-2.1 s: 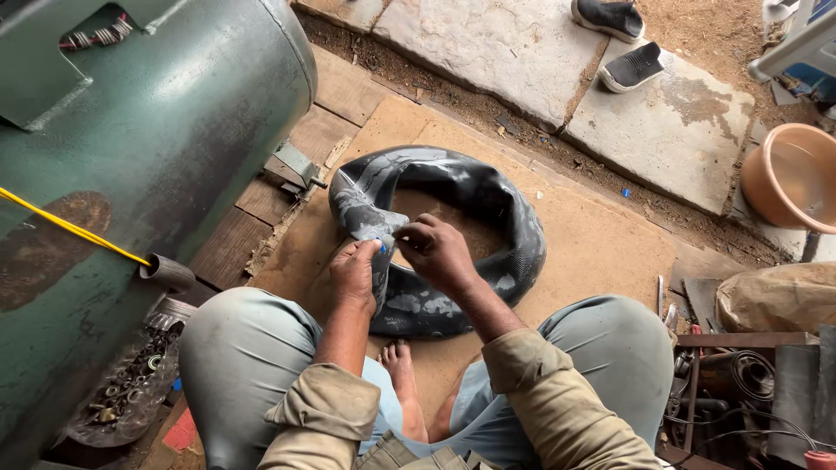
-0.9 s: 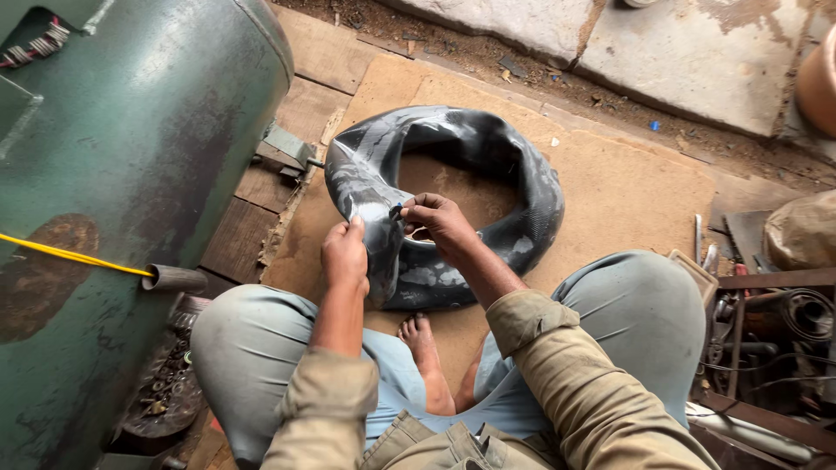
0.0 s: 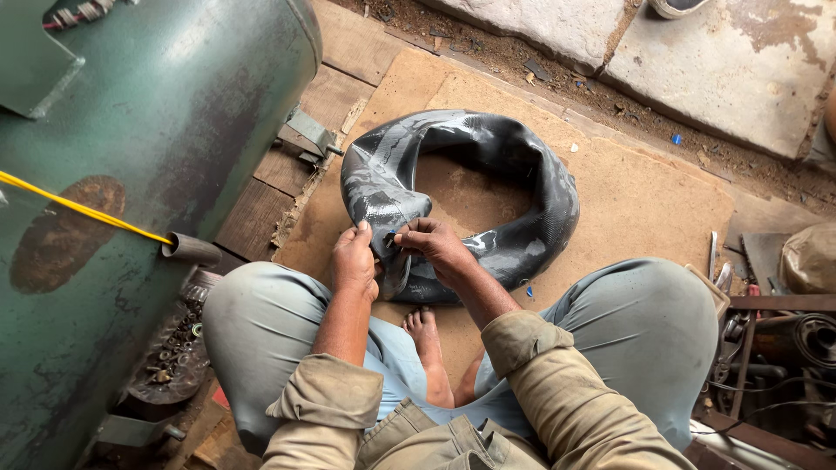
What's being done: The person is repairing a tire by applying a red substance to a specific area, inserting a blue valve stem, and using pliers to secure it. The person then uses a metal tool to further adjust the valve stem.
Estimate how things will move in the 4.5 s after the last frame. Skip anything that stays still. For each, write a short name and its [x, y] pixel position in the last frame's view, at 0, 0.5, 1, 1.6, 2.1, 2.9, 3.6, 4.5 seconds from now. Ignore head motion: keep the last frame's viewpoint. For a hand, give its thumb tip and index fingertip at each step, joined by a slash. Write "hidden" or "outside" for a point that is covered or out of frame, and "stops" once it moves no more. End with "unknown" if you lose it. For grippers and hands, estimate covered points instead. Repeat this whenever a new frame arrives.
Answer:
blue patch backing film: [391, 238] [393, 240] [387, 243] [391, 240] [393, 235] [390, 234] [391, 230] [408, 244]
left hand: [362, 220]/[375, 225] [363, 222]/[375, 225] [362, 221]/[375, 226] [363, 220]/[376, 226] [392, 238]/[382, 230] [382, 234]/[379, 230] [359, 220]/[369, 230] [381, 229]/[359, 221]
right hand: [399, 237]/[400, 236] [396, 240]/[399, 238] [392, 249]/[394, 243] [396, 244]/[397, 239] [398, 239]/[400, 237] [392, 238]/[395, 239] [393, 236]/[395, 235] [419, 247]/[424, 246]

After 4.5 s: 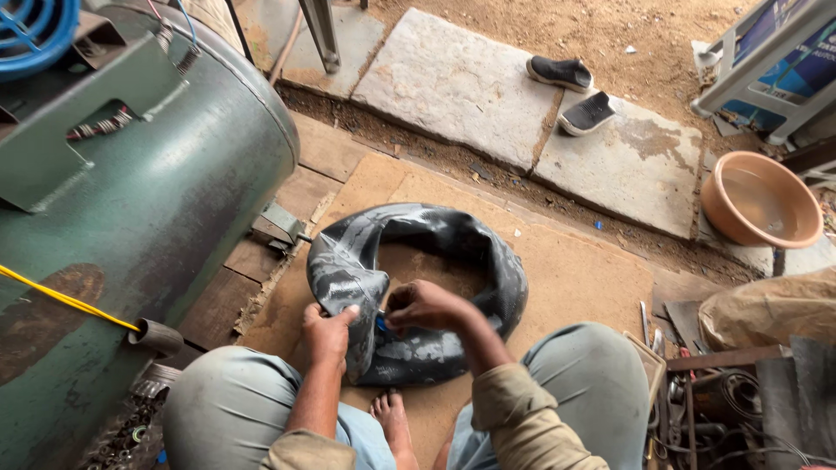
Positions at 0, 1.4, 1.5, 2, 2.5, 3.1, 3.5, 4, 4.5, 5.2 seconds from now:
black rubber inner tube: [418, 292] [462, 257] [459, 255] [444, 253] [455, 253] [446, 251] [450, 245] [447, 249] [448, 263] [449, 261]
beige plastic box with hinged lid: [645, 366] [645, 366] [645, 366] [645, 366] [631, 359] [611, 348] stops
wooden-handled patch roller: hidden hidden hidden hidden hidden [617, 375] [589, 351] [554, 321] [516, 288] [433, 346]
blue patch backing film: [381, 321] [447, 167] hidden hidden hidden hidden hidden hidden hidden hidden
left hand: [356, 307]/[334, 300] [426, 337]/[422, 341] [427, 339]/[423, 346] [427, 319]/[426, 344] [462, 361]/[439, 332] [457, 380]/[443, 327] [463, 381]/[448, 325] [463, 379]/[450, 326] [442, 395]/[436, 347] [440, 374]/[437, 352]
right hand: [393, 323]/[397, 321] [568, 251]/[553, 240] [569, 255]/[552, 237] [623, 330]/[629, 323] [644, 353]/[646, 363] [634, 328]/[628, 331] [613, 379]/[626, 387] [629, 346]/[654, 367] [513, 321]/[526, 315] [435, 351]/[447, 354]

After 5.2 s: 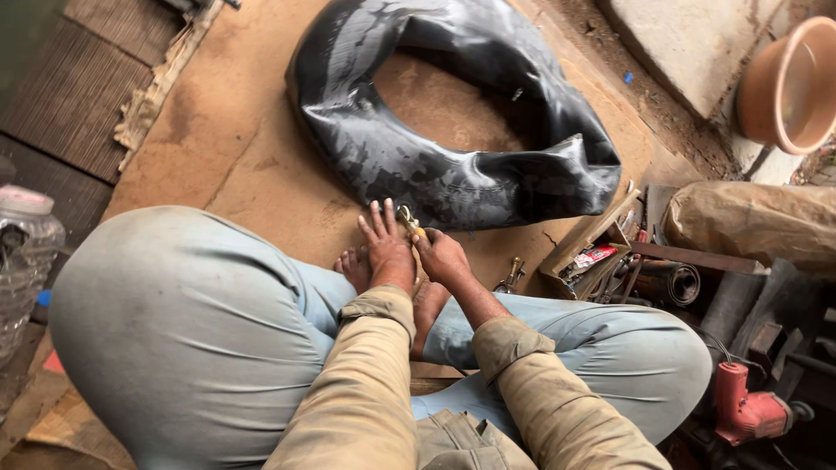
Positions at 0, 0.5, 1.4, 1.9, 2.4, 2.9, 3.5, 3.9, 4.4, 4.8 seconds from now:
black rubber inner tube: [451, 111] [445, 103] [450, 107] [445, 108] [448, 108] [448, 107] [442, 103] [446, 111] [453, 95] [478, 148]
wooden-handled patch roller: [413, 227] [414, 208] [418, 215] [418, 217] [420, 226] [423, 215] [423, 211] [428, 226] [420, 206] [432, 238]
left hand: [408, 249]/[407, 222] [409, 237]/[407, 210] [409, 247]/[410, 219] [414, 242]/[412, 212] [415, 239]/[414, 216] [415, 242]/[415, 215] [415, 243]/[416, 215] [416, 245]/[420, 222] [417, 237]/[419, 213] [409, 293]/[414, 246]
right hand: [415, 235]/[425, 235] [413, 226]/[421, 228] [417, 228]/[427, 236] [419, 223]/[429, 231] [420, 223]/[431, 232] [424, 225]/[434, 232] [422, 222]/[435, 230] [424, 223]/[439, 226] [430, 224]/[439, 215] [437, 245]/[441, 244]

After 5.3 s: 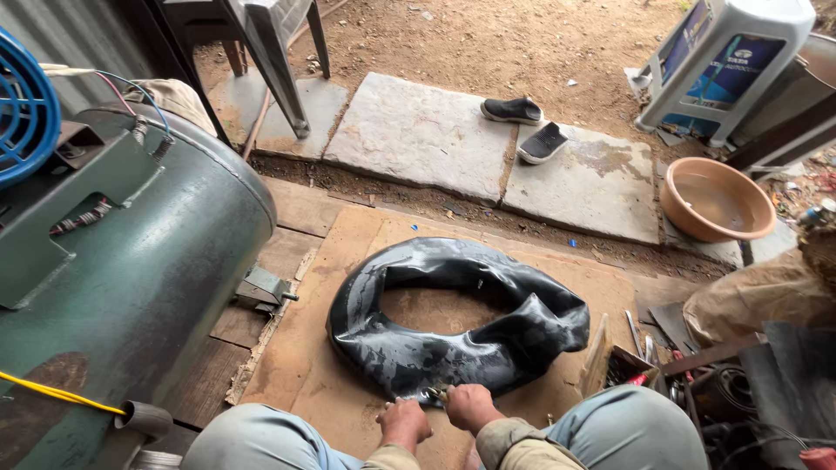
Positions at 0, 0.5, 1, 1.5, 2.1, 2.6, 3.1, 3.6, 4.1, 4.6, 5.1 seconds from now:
beige plastic box with hinged lid: [617, 368] [617, 368] [617, 368] [617, 368] [617, 368] [617, 368] [617, 368] [617, 368] [617, 368] [617, 368] [635, 395]
wooden-handled patch roller: [439, 394] [448, 395] [438, 400] [451, 397] [444, 402] [436, 404] [443, 406] [442, 404] [540, 399] [641, 394] hidden
left hand: [428, 432]/[412, 411] [436, 454]/[422, 409] outside/[436, 415] outside/[440, 419] outside/[438, 419] outside/[438, 418] [439, 449]/[439, 419] [456, 457]/[419, 456] [489, 411]/[485, 414] [483, 408]/[472, 396] [484, 399]/[469, 389]
right hand: [450, 400]/[455, 402] [456, 406]/[457, 401] [447, 405]/[447, 393] [448, 406]/[447, 389] [450, 405]/[448, 394] [454, 409]/[448, 397] [451, 414]/[450, 404] [451, 402]/[452, 398] [606, 432]/[633, 444] [655, 390]/[659, 408] [645, 361]/[647, 369]

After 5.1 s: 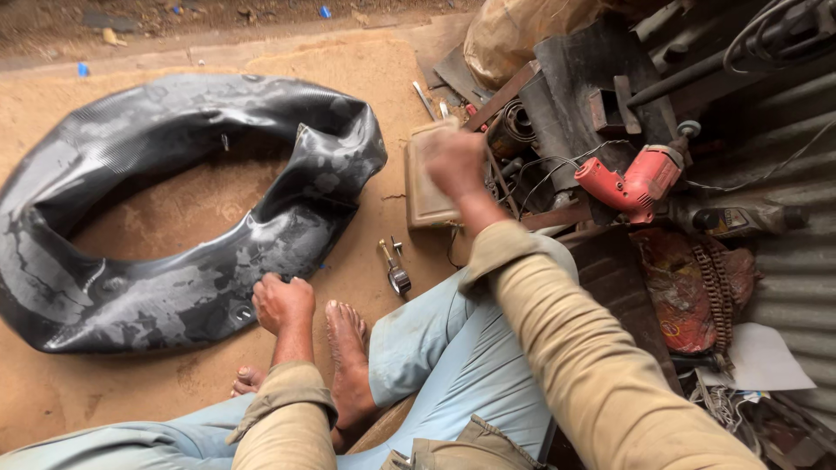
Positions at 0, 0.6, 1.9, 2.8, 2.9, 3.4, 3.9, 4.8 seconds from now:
long metal file: hidden hidden [248, 252] [253, 283] [284, 282] [284, 267] [260, 315] [274, 299]
left hand: [297, 280]/[276, 279] [312, 263]/[301, 257] [264, 259]/[269, 261] [264, 314]/[253, 301] [256, 333]/[241, 294] [279, 346]/[264, 319] [282, 339]/[265, 315] [279, 334]/[261, 310]
right hand: [429, 145]/[435, 151] [464, 187]/[472, 190] [278, 311]/[282, 299] [257, 320]/[261, 296] [246, 314]/[254, 297] [241, 301]/[245, 289] [204, 339]/[200, 330] [201, 319]/[203, 316]

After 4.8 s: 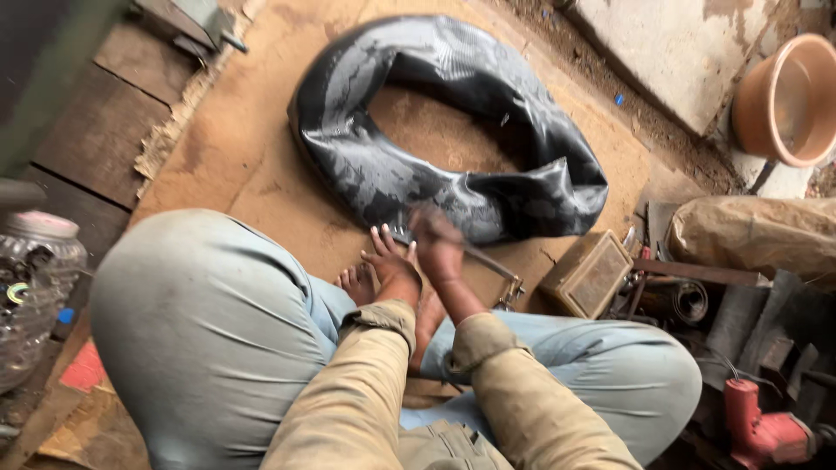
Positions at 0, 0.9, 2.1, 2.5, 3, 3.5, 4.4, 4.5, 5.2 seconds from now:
black rubber inner tube: [444, 131] [479, 187] [479, 157] stops
long metal file: [475, 253] [498, 228] [583, 206] [717, 253] [731, 276] [743, 296] hidden hidden hidden
left hand: [408, 269]/[413, 241] [434, 305]/[412, 263] [449, 239]/[449, 238] [454, 229]/[447, 240] [456, 237]/[451, 243] [472, 235]/[464, 238] [488, 250]/[475, 248] [487, 249]/[473, 247] [482, 257]/[470, 253]
right hand: [420, 213]/[419, 213] [463, 238]/[466, 234] [538, 230]/[540, 238] [689, 252]/[683, 258] [695, 289]/[689, 304] [694, 309]/[696, 319] [538, 287]/[540, 287] [533, 290]/[539, 296] [509, 296]/[511, 302]

